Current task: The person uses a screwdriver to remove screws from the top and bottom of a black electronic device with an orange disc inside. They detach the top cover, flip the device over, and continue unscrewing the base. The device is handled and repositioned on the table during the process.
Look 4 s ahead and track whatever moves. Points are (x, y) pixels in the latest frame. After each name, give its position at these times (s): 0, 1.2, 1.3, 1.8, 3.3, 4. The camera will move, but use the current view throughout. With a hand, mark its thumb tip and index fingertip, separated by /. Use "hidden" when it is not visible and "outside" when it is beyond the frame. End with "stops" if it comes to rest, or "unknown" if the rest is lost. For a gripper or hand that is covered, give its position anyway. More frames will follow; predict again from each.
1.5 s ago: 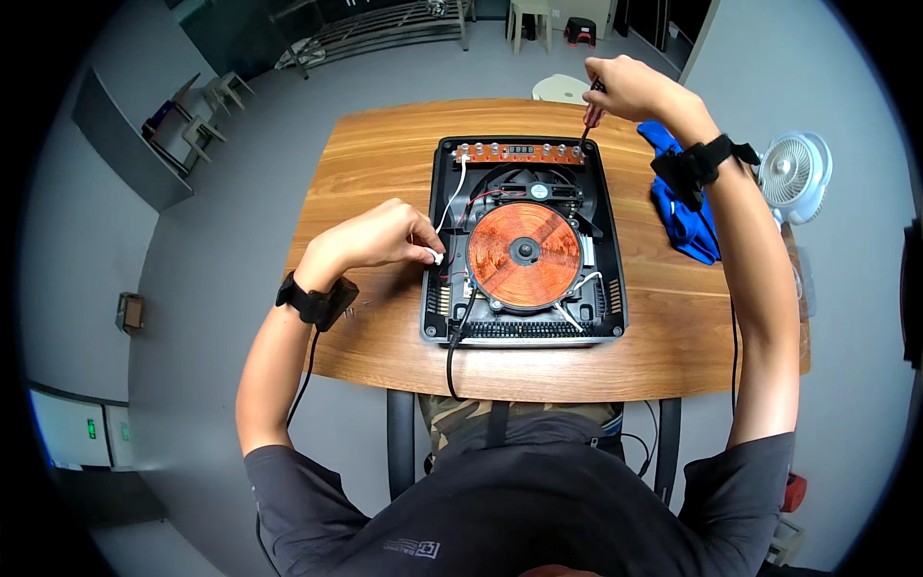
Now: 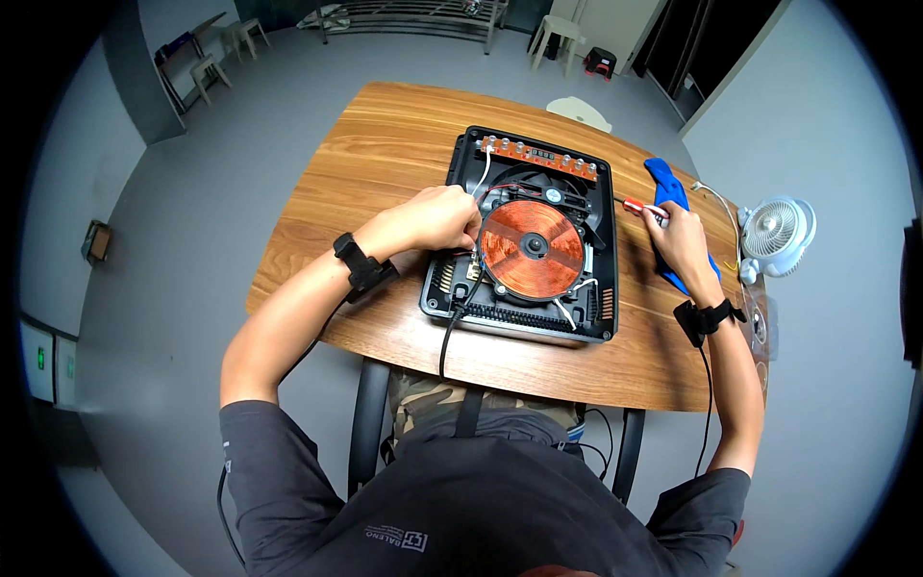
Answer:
red and white striped screwdriver: (639, 209) hidden hidden hidden (625, 233) (625, 233)
white ribbon cable: (482, 176) (485, 176) (484, 176) (484, 175) (479, 186) (474, 195)
left hand: (467, 244)/(464, 238) (472, 241)/(468, 236) (472, 243)/(469, 238) (469, 242)/(468, 239) (459, 240)/(463, 233) (432, 218)/(429, 210)
right hand: (646, 213)/(659, 215) (525, 279)/(506, 228) (521, 284)/(498, 231) (522, 287)/(492, 240) (519, 291)/(489, 244) (514, 288)/(487, 245)

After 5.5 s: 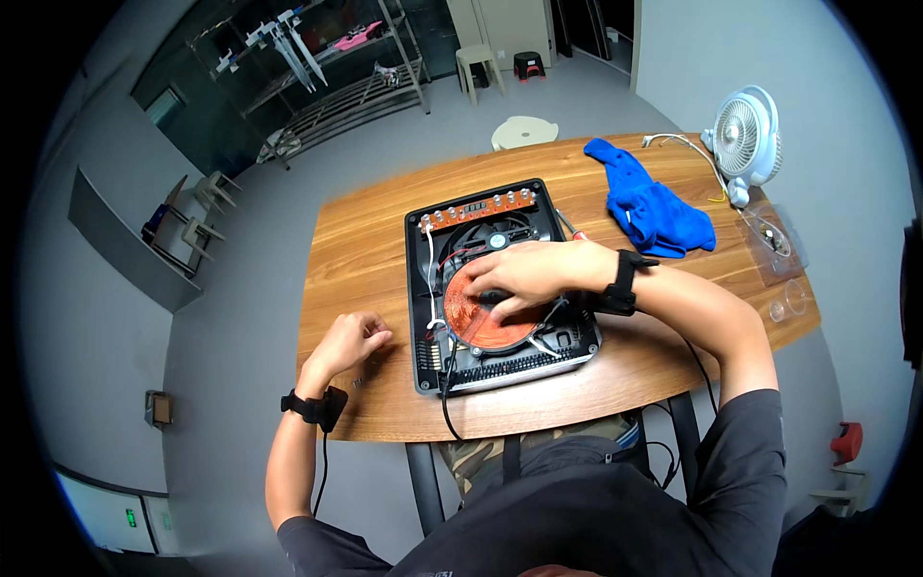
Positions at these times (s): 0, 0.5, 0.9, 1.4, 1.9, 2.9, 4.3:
black cooker base with orange coil: (498, 288) (499, 285) (499, 285) (542, 266) (632, 250) (614, 234) (508, 238)
left hand: (390, 336)/(380, 336) (422, 303)/(407, 308) (421, 306)/(410, 308) (456, 293)/(445, 294) (562, 288)/(541, 290) (561, 287)/(540, 286) (453, 156)/(477, 194)
right hand: (499, 325)/(470, 295) (566, 260)/(590, 260) (567, 264)/(586, 272) (621, 235)/(642, 255) (713, 222)/(730, 234) (648, 169)/(682, 190) (494, 195)/(526, 192)

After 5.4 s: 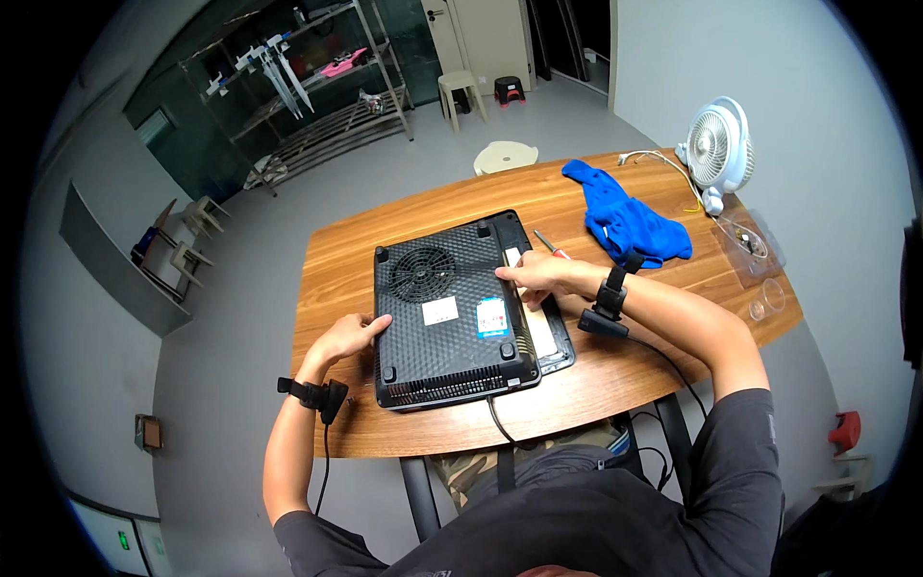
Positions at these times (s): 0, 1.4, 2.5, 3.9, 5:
black cooker base with orange coil: (448, 312) (477, 305) (474, 303) (462, 306) (464, 307)
black power cord: (498, 420) (498, 420) (498, 420) (498, 420) (543, 412)
left hand: (391, 317)/(373, 332) (415, 300)/(402, 332) (422, 299)/(400, 328) (413, 300)/(384, 313) (510, 406)/(508, 401)
right hand: (495, 271)/(512, 288) (523, 256)/(537, 263) (519, 259)/(530, 265) (513, 256)/(516, 266) (502, 259)/(511, 264)

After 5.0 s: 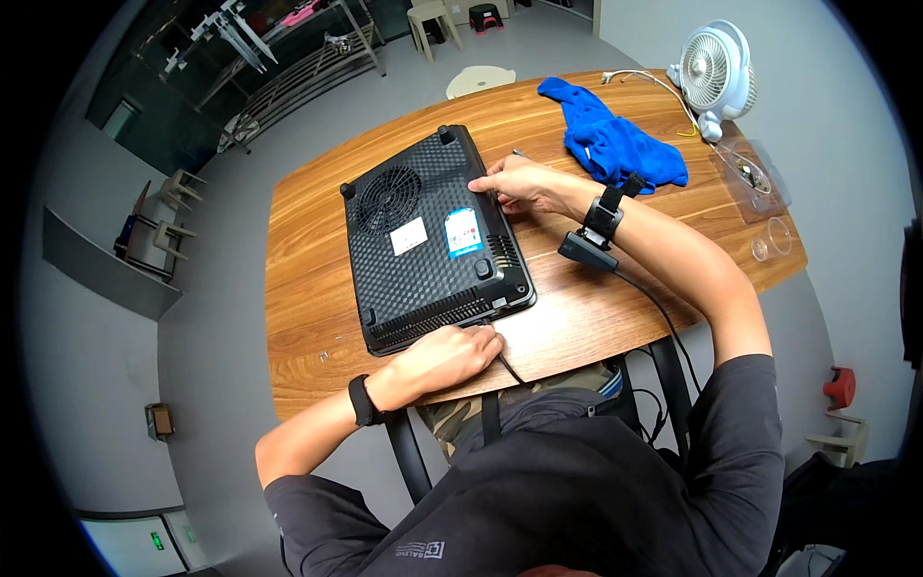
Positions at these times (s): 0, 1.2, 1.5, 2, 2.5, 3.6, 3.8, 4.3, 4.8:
left hand: (486, 351)/(483, 344) (499, 357)/(515, 339) (505, 354)/(522, 336) (494, 359)/(515, 342) (497, 356)/(521, 338) (500, 357)/(523, 339) (500, 361)/(515, 344) (494, 361)/(506, 347) (497, 358)/(515, 343)
right hand: (468, 186)/(481, 191) (469, 190)/(481, 200) (468, 189)/(480, 200) (469, 193)/(479, 201) (468, 194)/(477, 196) (461, 197)/(484, 185) (464, 197)/(483, 189) (465, 201)/(481, 189) (462, 205)/(479, 189)

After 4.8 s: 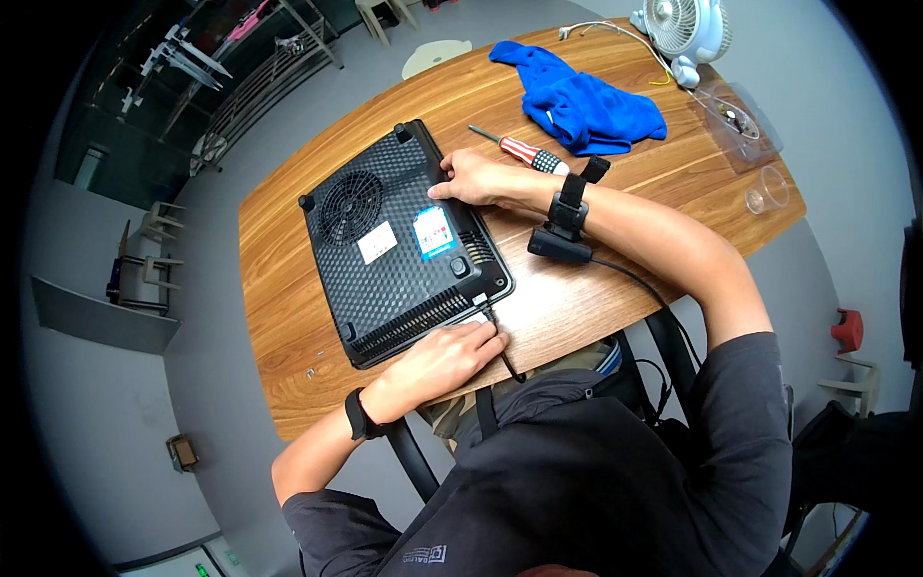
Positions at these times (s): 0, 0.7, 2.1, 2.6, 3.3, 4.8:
left hand: (484, 354)/(500, 336) (385, 282)/(371, 220) (391, 274)/(379, 221) (387, 265)/(378, 217) stops
right hand: (428, 195)/(444, 173) (433, 201)/(448, 180) (424, 230)/(423, 169) (447, 245)/(422, 190) (512, 283)/(438, 223) (524, 290)/(443, 228)

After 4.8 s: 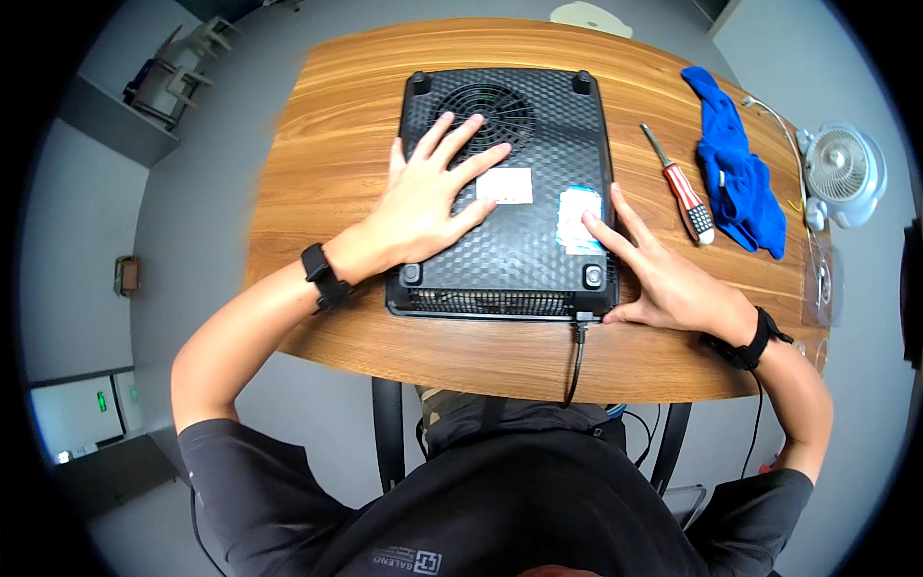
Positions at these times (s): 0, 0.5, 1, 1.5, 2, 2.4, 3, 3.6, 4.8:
red and white striped screwdriver: (679, 183) (679, 183) (679, 183) (679, 183) (679, 183) (671, 177) (622, 200) (596, 219) (588, 250)
small metal screw: hidden (345, 267) hidden hidden hidden hidden (456, 186) (463, 206) (473, 244)
left hand: (483, 202)/(501, 150) (356, 206)/(365, 182) (346, 268)/(344, 256) (342, 252)/(347, 247) (384, 239)/(378, 228) (420, 226)/(423, 218) (445, 189)/(445, 183) (451, 211)/(456, 203) (468, 245)/(474, 234)
right hand: (613, 322)/(583, 216) (611, 322)/(583, 216) (607, 322)/(583, 214) (606, 319)/(585, 211) (648, 257)/(651, 179) (670, 210)/(688, 187) (647, 231)/(655, 199) (627, 253)/(633, 214) (620, 274)/(621, 237)

